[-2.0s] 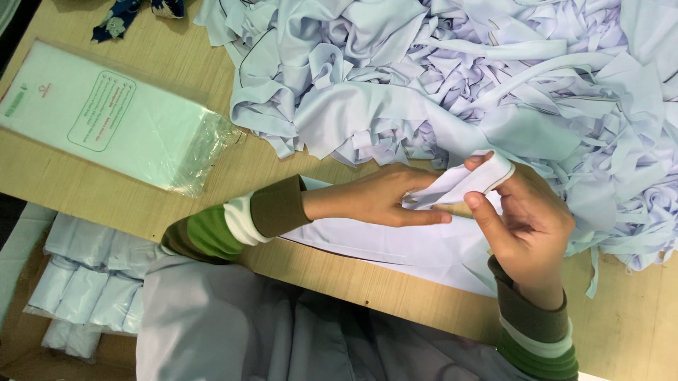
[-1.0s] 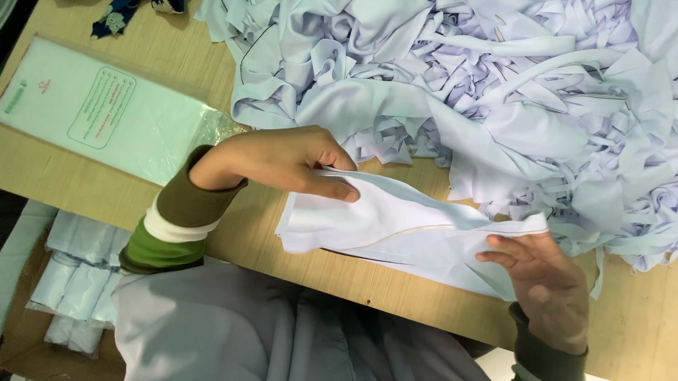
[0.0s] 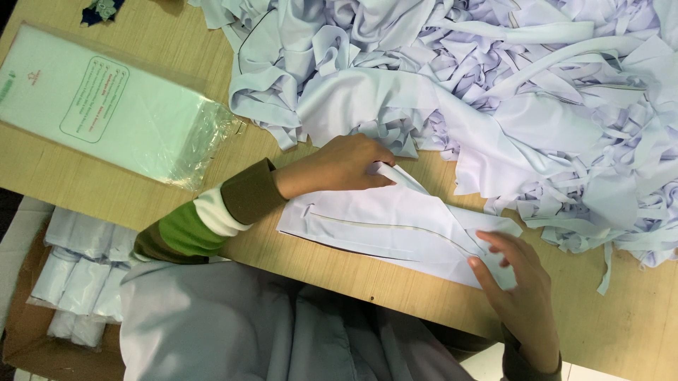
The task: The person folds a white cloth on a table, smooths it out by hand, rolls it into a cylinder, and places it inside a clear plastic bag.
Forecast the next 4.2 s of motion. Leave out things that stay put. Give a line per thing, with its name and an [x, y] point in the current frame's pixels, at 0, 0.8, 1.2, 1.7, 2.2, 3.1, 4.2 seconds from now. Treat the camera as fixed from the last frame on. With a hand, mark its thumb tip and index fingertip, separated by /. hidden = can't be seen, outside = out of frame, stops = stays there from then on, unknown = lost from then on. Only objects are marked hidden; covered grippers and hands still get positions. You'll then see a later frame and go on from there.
white fabric strip with edge line: [408, 210] [400, 193] [394, 193] [387, 207] [367, 213] [365, 217] [377, 218]
left hand: [390, 183]/[391, 171] [383, 207]/[375, 188] [377, 213]/[362, 201] [355, 213]/[345, 204] [326, 218]/[330, 180] [344, 203]/[336, 207] [339, 228]/[356, 183]
right hand: [475, 260]/[478, 237] [427, 186]/[422, 195] [424, 201]/[431, 149] [425, 225]/[422, 221] [394, 223]/[390, 218] [394, 222]/[398, 228] [438, 264]/[436, 247]

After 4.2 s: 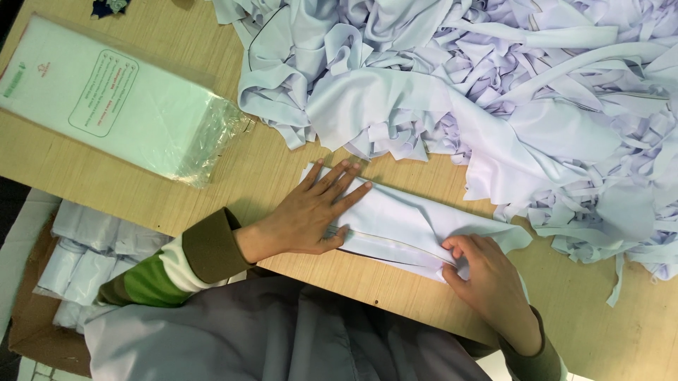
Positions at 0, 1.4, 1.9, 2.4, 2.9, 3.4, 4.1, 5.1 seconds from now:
white fabric strip with edge line: [390, 220] [371, 226] stops
white fabric scrap: [418, 95] [417, 94] [412, 96] [427, 171] [428, 166] [439, 194] [394, 202] [446, 167]
left hand: [349, 228]/[368, 184] [364, 109]/[374, 83] [334, 69]/[343, 61] [398, 207]/[421, 164] [384, 160]/[395, 150] [399, 209]/[412, 191] [376, 120]/[385, 107] [407, 217]/[421, 185]
right hand: [449, 268]/[447, 251] [429, 148]/[433, 107] [462, 120]/[463, 102] [445, 166]/[417, 138] [444, 165]/[443, 154] [458, 177]/[455, 174] [403, 245]/[396, 246] [459, 160]/[478, 140]

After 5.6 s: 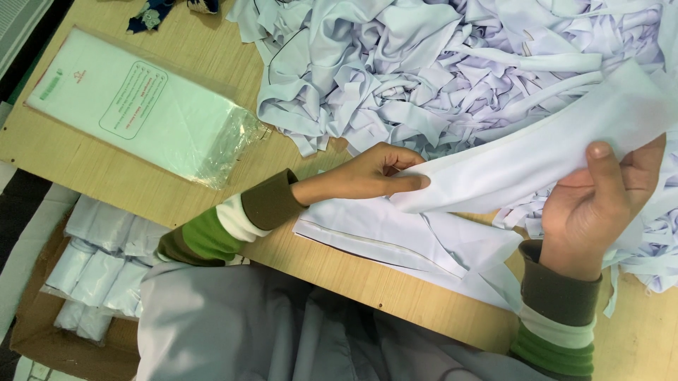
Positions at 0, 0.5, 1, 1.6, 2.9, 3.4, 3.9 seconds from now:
white fabric scrap: [535, 153] [521, 184] [502, 180] [484, 204] [404, 222] [411, 230] [407, 234]
left hand: [426, 182]/[426, 190] [399, 172]/[413, 158] [367, 154]/[379, 142] [340, 137]/[349, 131] [334, 171]/[344, 163] [332, 228]/[324, 229] [338, 226]/[336, 202]
right hand: [593, 143]/[645, 96] [657, 202]/[655, 157] [600, 193]/[617, 195] [589, 261]/[612, 264] [508, 249]/[516, 246] [508, 261]/[500, 259] [506, 275]/[492, 268]

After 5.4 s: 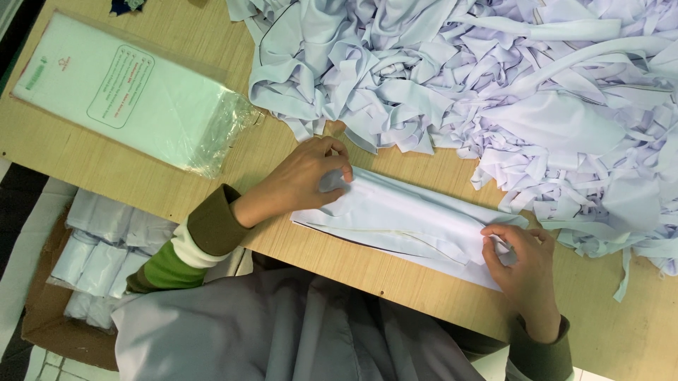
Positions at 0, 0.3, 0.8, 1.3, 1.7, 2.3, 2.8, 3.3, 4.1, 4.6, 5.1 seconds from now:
white cloth: [408, 250] [408, 250] [408, 250] [423, 239] [406, 236] [409, 225] [422, 236] [429, 236] [393, 216] [389, 206] [388, 195]
left hand: [343, 192]/[346, 182] [367, 225]/[386, 198] [362, 221]/[380, 186] [354, 184]/[331, 165] [338, 184]/[327, 173] [363, 189]/[353, 177] [389, 191]/[367, 177] [367, 191]/[340, 183] [346, 166]/[337, 152] [352, 174]/[346, 158] [350, 193]/[366, 177]
right hand: [488, 241]/[483, 237] [488, 250]/[498, 225] [495, 254]/[496, 233] [428, 265]/[431, 226] [373, 256]/[368, 213] [353, 234]/[357, 200] [359, 240]/[372, 218] [368, 226]/[373, 211] [393, 225]/[390, 200] [374, 156]/[356, 123] [405, 155]/[383, 148]

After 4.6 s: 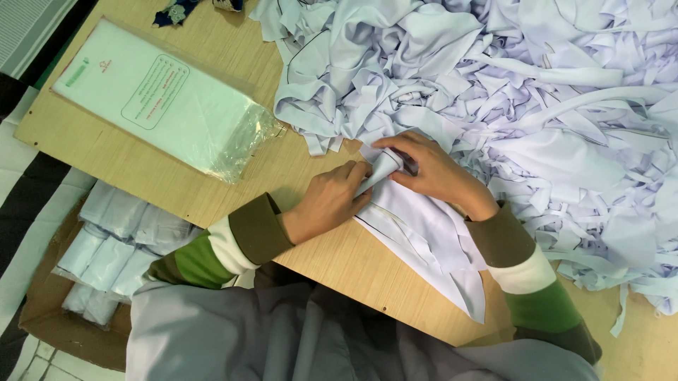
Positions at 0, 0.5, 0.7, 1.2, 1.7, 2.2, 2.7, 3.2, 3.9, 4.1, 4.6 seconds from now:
white cloth: [415, 220] [415, 222] [421, 225] [416, 219] [403, 208] [412, 184] [413, 176] [419, 167] [421, 161] [424, 160] [415, 165]
left hand: [367, 191]/[364, 175] [364, 209]/[381, 195] [381, 246]/[392, 204] [388, 215]/[375, 192] [385, 188]/[388, 169] [404, 172]/[408, 161] [401, 149]/[401, 144] [418, 168]/[420, 163] [409, 170]/[410, 144] [413, 162]/[415, 145] [395, 159]/[401, 154]
right hand: [391, 175]/[377, 143] [419, 177]/[398, 169] [425, 178]/[405, 178] [424, 192]/[414, 187] [421, 202]/[414, 177] [432, 179]/[439, 160] [438, 167]/[446, 158] [448, 162]/[441, 161] [431, 171]/[443, 144] [438, 172]/[451, 152] [434, 175]/[437, 163]

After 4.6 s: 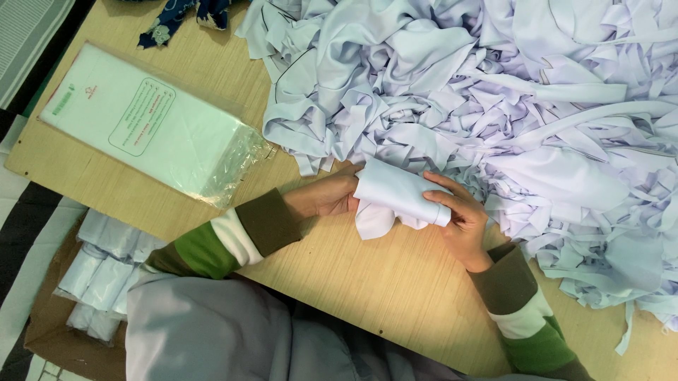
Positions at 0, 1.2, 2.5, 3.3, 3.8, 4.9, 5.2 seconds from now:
white cloth: [403, 195] [408, 195] [439, 217] [446, 174] [500, 225] [479, 218] [543, 216]
clear plastic bag: hidden hidden hidden [385, 137] [420, 192] [424, 147] [470, 185]
left hand: [383, 186]/[391, 179] [390, 199]/[402, 174] [413, 216]/[418, 212] [399, 179]/[406, 169] [434, 241]/[446, 192] [406, 169]/[400, 161] [424, 233]/[435, 196]
right hand: [423, 205]/[425, 193] [418, 207]/[421, 187] [436, 226]/[431, 200] [458, 182]/[451, 160] [521, 215]/[482, 219] [499, 204]/[463, 205] [502, 198]/[472, 195]

